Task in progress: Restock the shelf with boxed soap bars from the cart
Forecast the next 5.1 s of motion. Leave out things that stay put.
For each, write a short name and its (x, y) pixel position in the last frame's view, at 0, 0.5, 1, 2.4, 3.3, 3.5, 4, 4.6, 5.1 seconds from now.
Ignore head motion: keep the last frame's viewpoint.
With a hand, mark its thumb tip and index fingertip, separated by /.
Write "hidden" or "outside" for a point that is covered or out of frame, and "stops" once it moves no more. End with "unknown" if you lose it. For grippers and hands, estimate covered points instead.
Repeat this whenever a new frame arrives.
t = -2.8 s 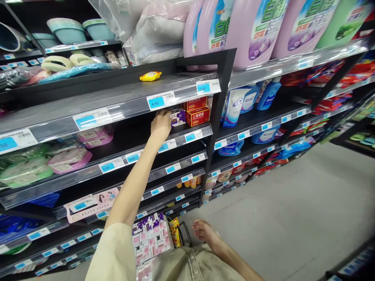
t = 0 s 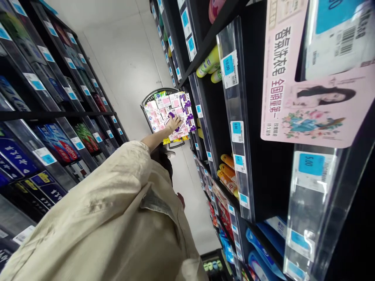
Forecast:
purple and white Lux soap box: hidden (159, 125) (182, 169) (208, 196) (187, 168) (186, 169) (205, 196) (207, 204) (201, 199)
left hand: (180, 131)/(186, 123) (172, 123)/(167, 123) (190, 166)/(183, 167) (208, 190)/(207, 184) (197, 184)/(204, 175) (198, 181)/(204, 177) (208, 209)/(210, 185) (205, 216)/(215, 197) (208, 208)/(208, 188)
right hand: (178, 194)/(177, 195) (182, 199)/(176, 198) (190, 190)/(194, 186) (218, 227)/(218, 214) (187, 252)/(180, 221) (186, 248)/(180, 220) (207, 210)/(211, 193) (206, 220)/(218, 208) (214, 205)/(202, 199)

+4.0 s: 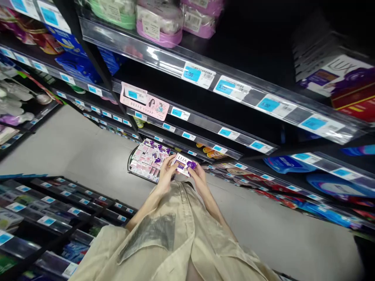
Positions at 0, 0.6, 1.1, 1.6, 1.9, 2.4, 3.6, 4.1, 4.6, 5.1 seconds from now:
purple and white Lux soap box: (185, 165) (187, 166) (190, 171) (191, 166) (193, 166) (334, 101) (352, 80) (364, 75) stops
left hand: (179, 162)/(176, 156) (184, 168)/(181, 157) (183, 164)/(183, 160) (183, 162)/(182, 158) (191, 162)/(191, 155) (325, 102)/(312, 79) (338, 75)/(347, 65) (258, 146)/(262, 151) (164, 184)/(166, 184) (160, 165)/(160, 154)
right hand: (187, 167)/(189, 161) (190, 171)/(193, 162) (195, 165)/(191, 171) (196, 165)/(193, 161) (200, 168)/(199, 159) (219, 174)/(212, 170) (215, 174)/(209, 173) (212, 176)/(206, 175) (195, 179)/(195, 179) (200, 185)/(200, 189)

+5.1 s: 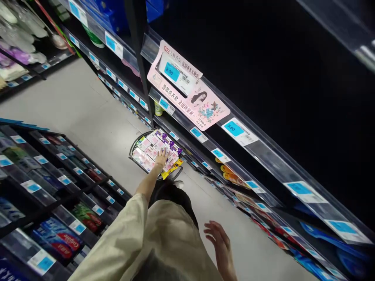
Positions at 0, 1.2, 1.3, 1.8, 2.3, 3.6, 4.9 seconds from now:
purple and white Lux soap box: (162, 155) (241, 216) (254, 228) (267, 242) (267, 247) hidden hidden
left hand: (166, 164)/(169, 152) (217, 206)/(224, 184) (225, 215)/(233, 194) (237, 231)/(234, 207) (233, 233)/(226, 218) (220, 226)/(217, 223) (221, 229)/(218, 225)
right hand: (212, 224)/(209, 223) (239, 218)/(229, 206) (262, 230)/(241, 211) (272, 232)/(249, 224) (249, 229)/(243, 228) unknown

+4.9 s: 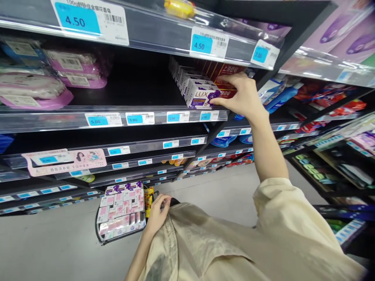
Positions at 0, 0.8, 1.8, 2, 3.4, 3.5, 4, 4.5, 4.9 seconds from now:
pink Lux soap box: hidden hidden hidden hidden (129, 224) (134, 222) (154, 196) (175, 190) (175, 189)
left hand: (169, 200)/(172, 200) (169, 203)/(172, 203) (162, 214)/(163, 210) (157, 219)/(157, 214) (138, 220)/(125, 224) (143, 223)/(130, 221) (157, 207)/(150, 189) (170, 189)/(169, 180) (176, 200)/(168, 186)
right hand: (208, 101)/(215, 80) (208, 100)/(213, 85) (174, 209)/(168, 216) (175, 216)/(173, 221) (197, 215)/(197, 216) (192, 212)/(191, 213) (158, 202)/(155, 197) (178, 185)/(176, 184) (178, 182)/(174, 185)

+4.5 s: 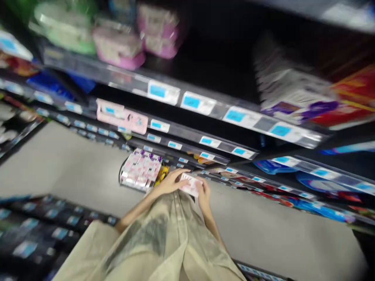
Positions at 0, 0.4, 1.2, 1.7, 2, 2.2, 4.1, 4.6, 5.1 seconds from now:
pink Lux soap box: (190, 185) (192, 183) (185, 184) (180, 181) (170, 139) (191, 88) hidden (250, 38) (250, 38)
left hand: (187, 182)/(190, 173) (188, 194)/(185, 177) (176, 178)/(180, 177) (175, 177)/(176, 173) (171, 152)/(165, 127) (203, 102)/(194, 59) unknown
right hand: (196, 182)/(193, 180) (196, 179)/(191, 180) (192, 176)/(188, 178) (193, 176)/(187, 177) (193, 178)/(188, 179) (196, 180)/(189, 181) (217, 179)/(210, 180) (190, 186)/(187, 188) (184, 183)/(183, 185)

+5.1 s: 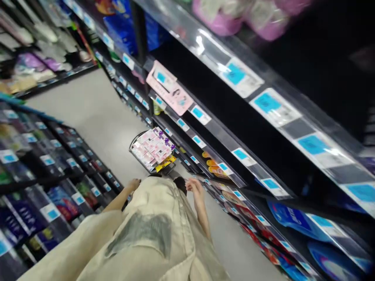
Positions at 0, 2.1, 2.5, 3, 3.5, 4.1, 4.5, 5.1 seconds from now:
pink Lux soap box: hidden (158, 166) (176, 169) (198, 170) (198, 174) (197, 171) (193, 169) (193, 169)
left hand: (145, 186)/(142, 184) (161, 166)/(160, 168) (175, 170)/(170, 169) (192, 173)/(196, 159) (190, 179)/(194, 164) (190, 176)/(192, 161) (186, 175)/(188, 161) (186, 175)/(187, 160)
right hand: (190, 179)/(188, 180) (195, 192)/(193, 193) (194, 174)/(194, 172) (202, 172)/(198, 172) (205, 175)/(201, 174) (207, 176)/(202, 172) (205, 175)/(200, 172) (203, 175)/(199, 172)

